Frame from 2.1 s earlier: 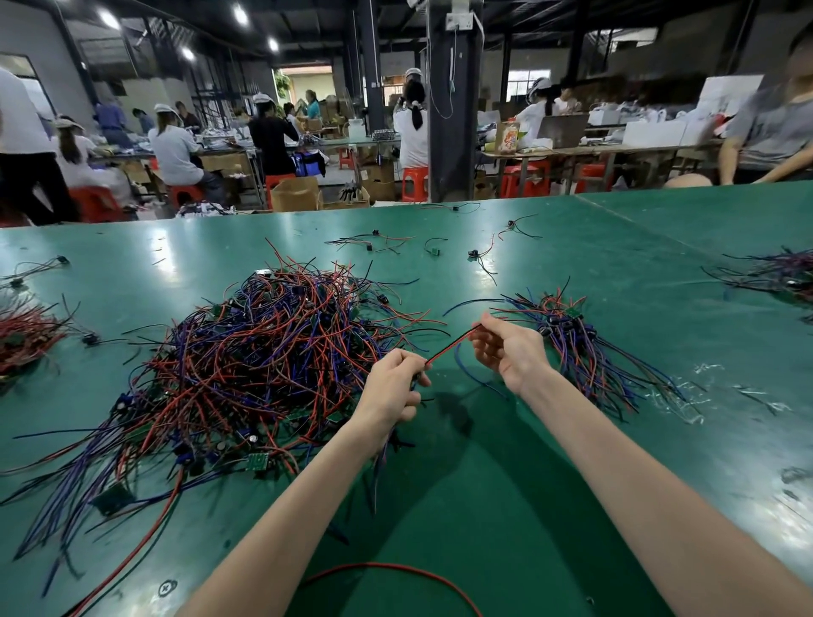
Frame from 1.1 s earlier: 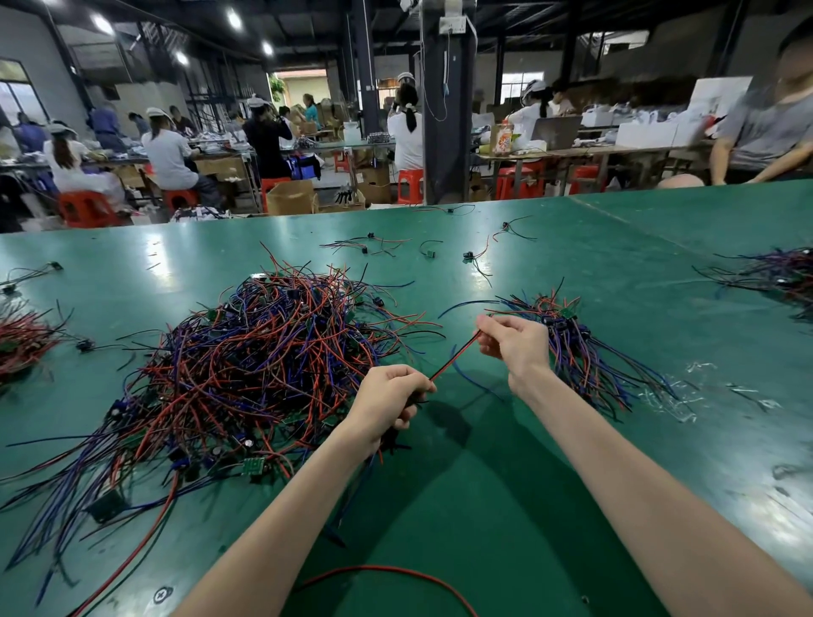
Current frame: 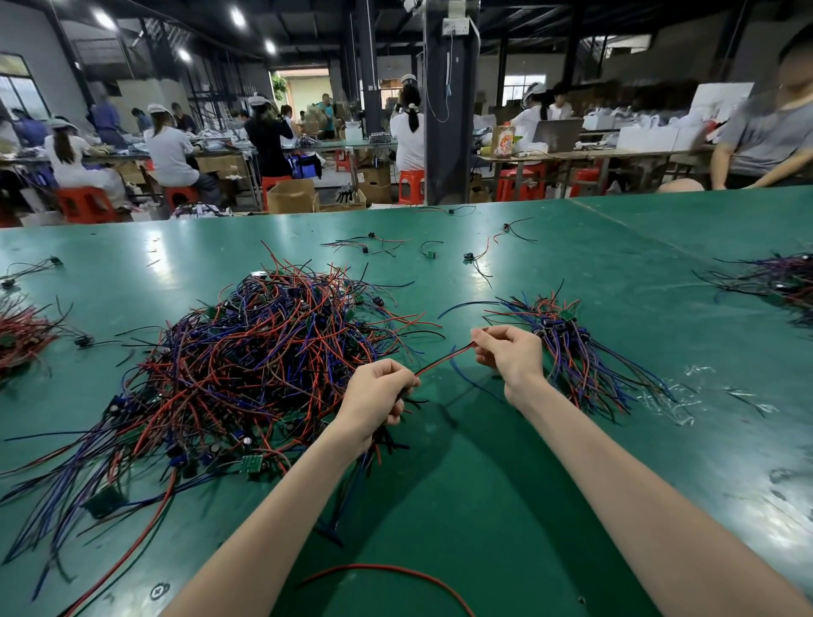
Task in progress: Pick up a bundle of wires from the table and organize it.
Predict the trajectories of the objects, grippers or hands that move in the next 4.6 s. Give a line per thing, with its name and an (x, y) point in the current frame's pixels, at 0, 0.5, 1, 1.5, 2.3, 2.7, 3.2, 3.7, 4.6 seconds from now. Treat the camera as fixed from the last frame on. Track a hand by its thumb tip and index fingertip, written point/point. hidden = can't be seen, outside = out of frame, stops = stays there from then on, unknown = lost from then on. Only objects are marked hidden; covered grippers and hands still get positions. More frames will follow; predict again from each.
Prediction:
small circuit board with red, black and blue wires: (404, 385) (409, 391) (414, 394) (417, 396) (420, 393) (429, 382) (399, 355) (390, 345) (380, 340)
left hand: (411, 381)/(410, 386) (416, 383)/(415, 389) (425, 386)/(422, 392) (429, 388)/(424, 394) (436, 379)/(435, 387) (431, 374)/(442, 374) (396, 342)/(400, 337) (403, 352)/(398, 334) (396, 347)/(384, 331)
right hand: (474, 332)/(479, 336) (480, 331)/(480, 333) (479, 327)/(478, 332) (483, 327)/(488, 330) (484, 306)/(483, 311) (481, 306)/(482, 312) (400, 359)/(404, 372) (397, 373)/(400, 370) (390, 391)/(399, 391)

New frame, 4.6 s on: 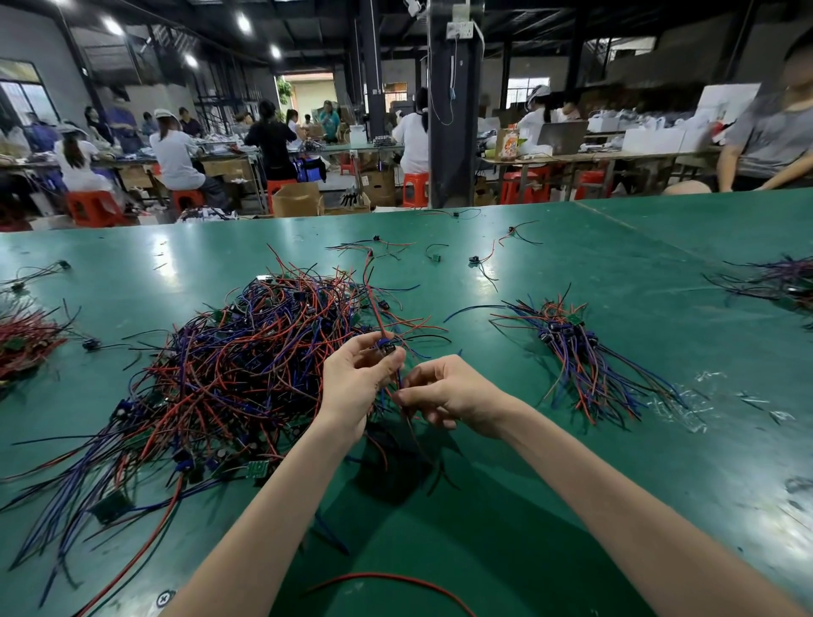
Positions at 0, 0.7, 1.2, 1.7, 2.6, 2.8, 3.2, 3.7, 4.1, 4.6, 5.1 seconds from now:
small circuit board with red, black and blue wires: (386, 345) (384, 341) (378, 336) (353, 325) (353, 324) (354, 325) (359, 328) (359, 327) (363, 330) (406, 345) (448, 315)
left hand: (401, 352)/(390, 336) (398, 348)/(391, 334) (395, 343)/(389, 336) (370, 326)/(361, 313) (370, 330)/(357, 320) (370, 331)/(358, 320) (375, 334)/(363, 323) (377, 333)/(367, 321) (382, 333)/(377, 329) (421, 352)/(412, 341) (435, 351)/(432, 328)
right hand: (395, 396)/(405, 397) (405, 402)/(414, 401) (433, 382)/(440, 381) (428, 405)/(439, 406) (397, 446)/(394, 440) (402, 444)/(398, 441) (398, 448)/(395, 440) (396, 446)/(391, 431) (402, 430)/(392, 431) (420, 369)/(421, 377) (457, 339)/(458, 346)

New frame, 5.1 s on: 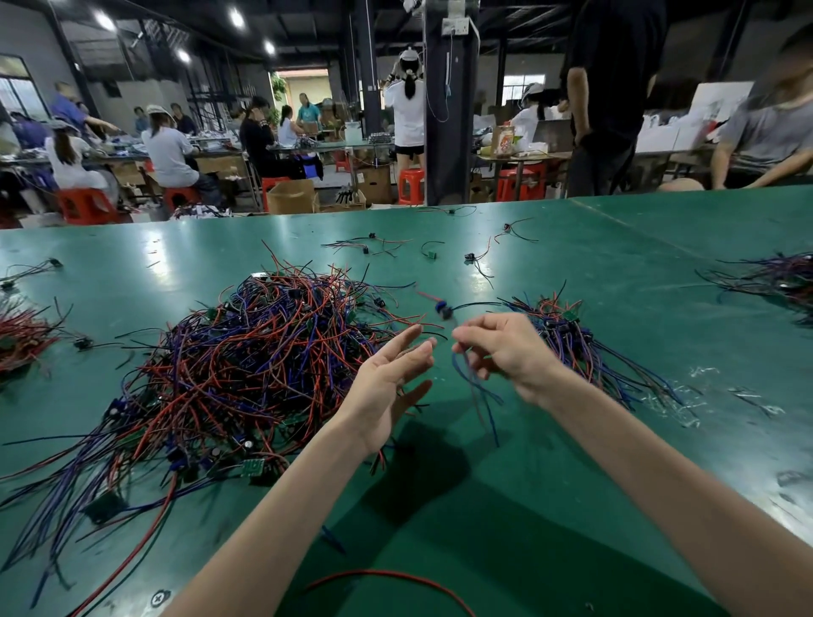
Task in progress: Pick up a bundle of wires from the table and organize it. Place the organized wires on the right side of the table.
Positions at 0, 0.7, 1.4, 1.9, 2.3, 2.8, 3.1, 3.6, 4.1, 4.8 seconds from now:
small circuit board with red, black and blue wires: (445, 312) (557, 318) hidden hidden hidden hidden hidden hidden hidden hidden
small circuit board with red, black and blue wires: hidden hidden hidden hidden (285, 270) (413, 317) (419, 340) (429, 341) (427, 367) (457, 387)
left hand: (431, 347)/(428, 325) (429, 369)/(439, 362) (415, 384)/(427, 388) (392, 374)/(410, 367) (389, 365)/(410, 364) (409, 347)/(410, 331) (415, 345)/(420, 338) (426, 367)/(424, 340) (426, 365)/(430, 362) (456, 395)/(460, 381)
right hand: (453, 336)/(454, 343) (564, 329)/(575, 330) (400, 346)/(398, 348) (313, 305)/(286, 278) (286, 276)/(271, 259) (402, 321)/(392, 314) (417, 341)/(406, 327) (436, 341)/(436, 330) (429, 363)/(426, 342) (462, 334)/(469, 338)

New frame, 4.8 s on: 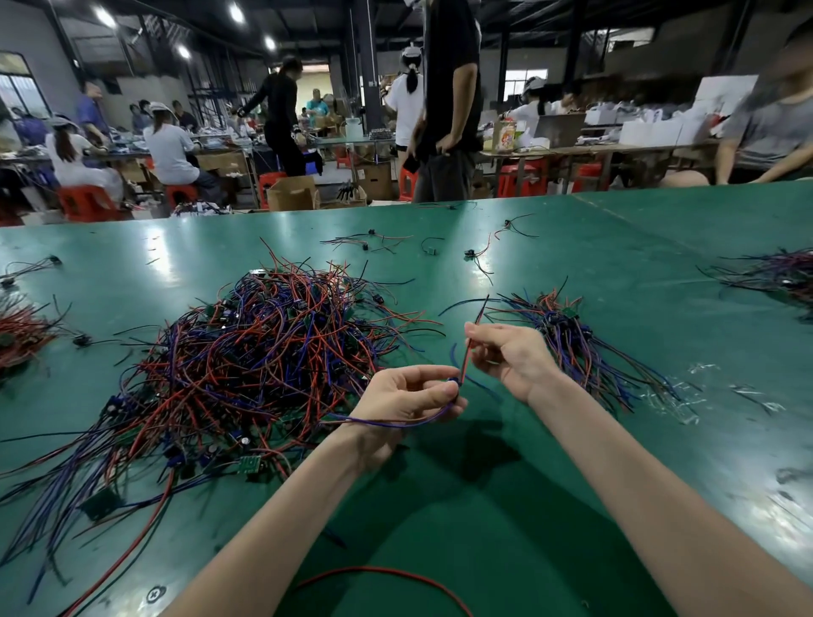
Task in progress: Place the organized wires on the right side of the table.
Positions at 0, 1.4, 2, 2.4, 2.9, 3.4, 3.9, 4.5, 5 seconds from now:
small circuit board with red, black and blue wires: (455, 383) (439, 387) (432, 392) (433, 397) (431, 404) (426, 401) (429, 405) (399, 376) (390, 373)
left hand: (454, 391)/(458, 377) (450, 378)/(453, 381) (444, 381)/(451, 388) (446, 386)/(453, 392) (447, 391)/(455, 397) (443, 388)/(448, 396) (447, 393)/(446, 401) (408, 353)/(413, 360) (393, 341)/(397, 344)
right hand: (461, 330)/(468, 335) (482, 324)/(488, 333) (492, 316)/(485, 328) (491, 313)/(497, 319) (487, 312)/(493, 319) (492, 314)/(499, 319) (489, 310)/(494, 322) (446, 333)/(428, 359) (389, 392)/(385, 389)

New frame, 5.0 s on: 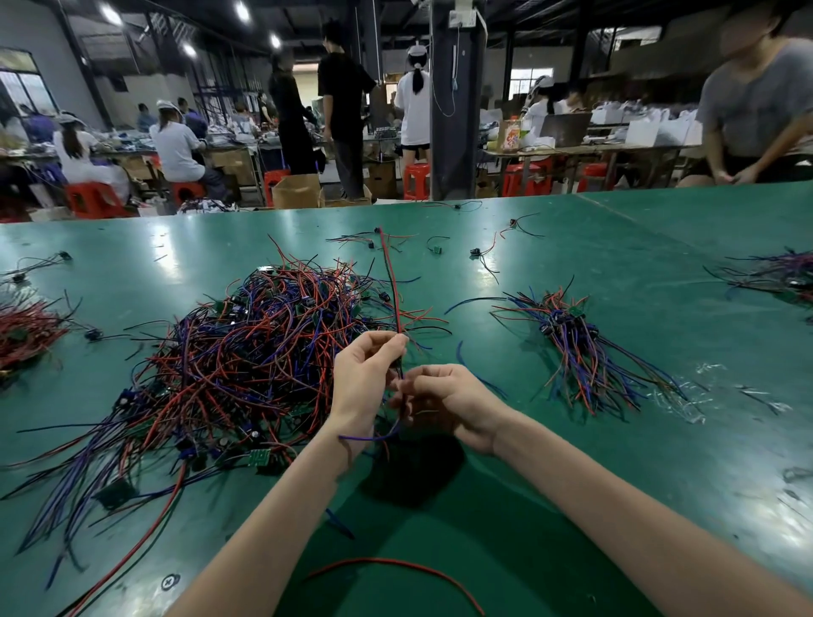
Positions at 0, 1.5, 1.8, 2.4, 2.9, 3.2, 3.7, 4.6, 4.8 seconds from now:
small circuit board with red, black and blue wires: (398, 369) (387, 335) (381, 331) (355, 311) (340, 306) (332, 302) (339, 307) (345, 312) (344, 312)
left hand: (401, 338)/(404, 341) (393, 335)/(399, 337) (386, 327)/(393, 332) (359, 310)/(365, 310) (347, 305)/(352, 306) (339, 301)/(345, 301) (346, 306)/(352, 307) (354, 313)/(358, 313) (352, 311)/(357, 312)
right hand: (396, 389)/(393, 385) (394, 383)/(399, 387) (396, 390)/(405, 390) (389, 414)/(392, 410) (385, 428)/(385, 431) (386, 425)/(382, 424) (396, 440)/(385, 426) (418, 446)/(412, 429) (413, 449)/(411, 429)

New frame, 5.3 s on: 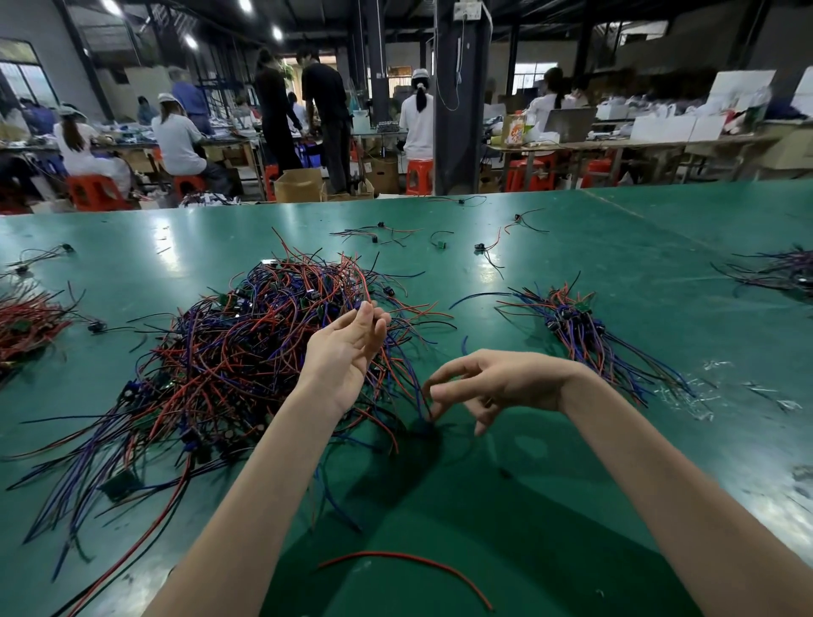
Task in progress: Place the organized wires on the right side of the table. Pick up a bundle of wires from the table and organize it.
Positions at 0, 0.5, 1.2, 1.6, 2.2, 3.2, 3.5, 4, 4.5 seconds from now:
small circuit board with red, black and blue wires: (368, 309) (385, 313) (550, 261) (567, 314) hidden hidden hidden hidden hidden
small circuit board with red, black and blue wires: hidden hidden hidden hidden hidden (323, 221) (437, 298) (461, 353) (467, 359)
left hand: (368, 305)/(379, 308) (382, 309)/(388, 309) (412, 339)/(424, 324) (426, 354)/(439, 344) (293, 314)/(307, 313) (300, 212)/(308, 221) (420, 309)/(426, 314) (456, 360)/(459, 367) (453, 362)/(464, 364)
right hand: (428, 393)/(422, 398) (405, 354)/(405, 355) (556, 291)/(555, 294) (575, 322)/(585, 325) (476, 344)/(506, 368) (472, 346)/(503, 374) (484, 372)/(455, 352) (461, 350)/(449, 358) (465, 345)/(471, 347)

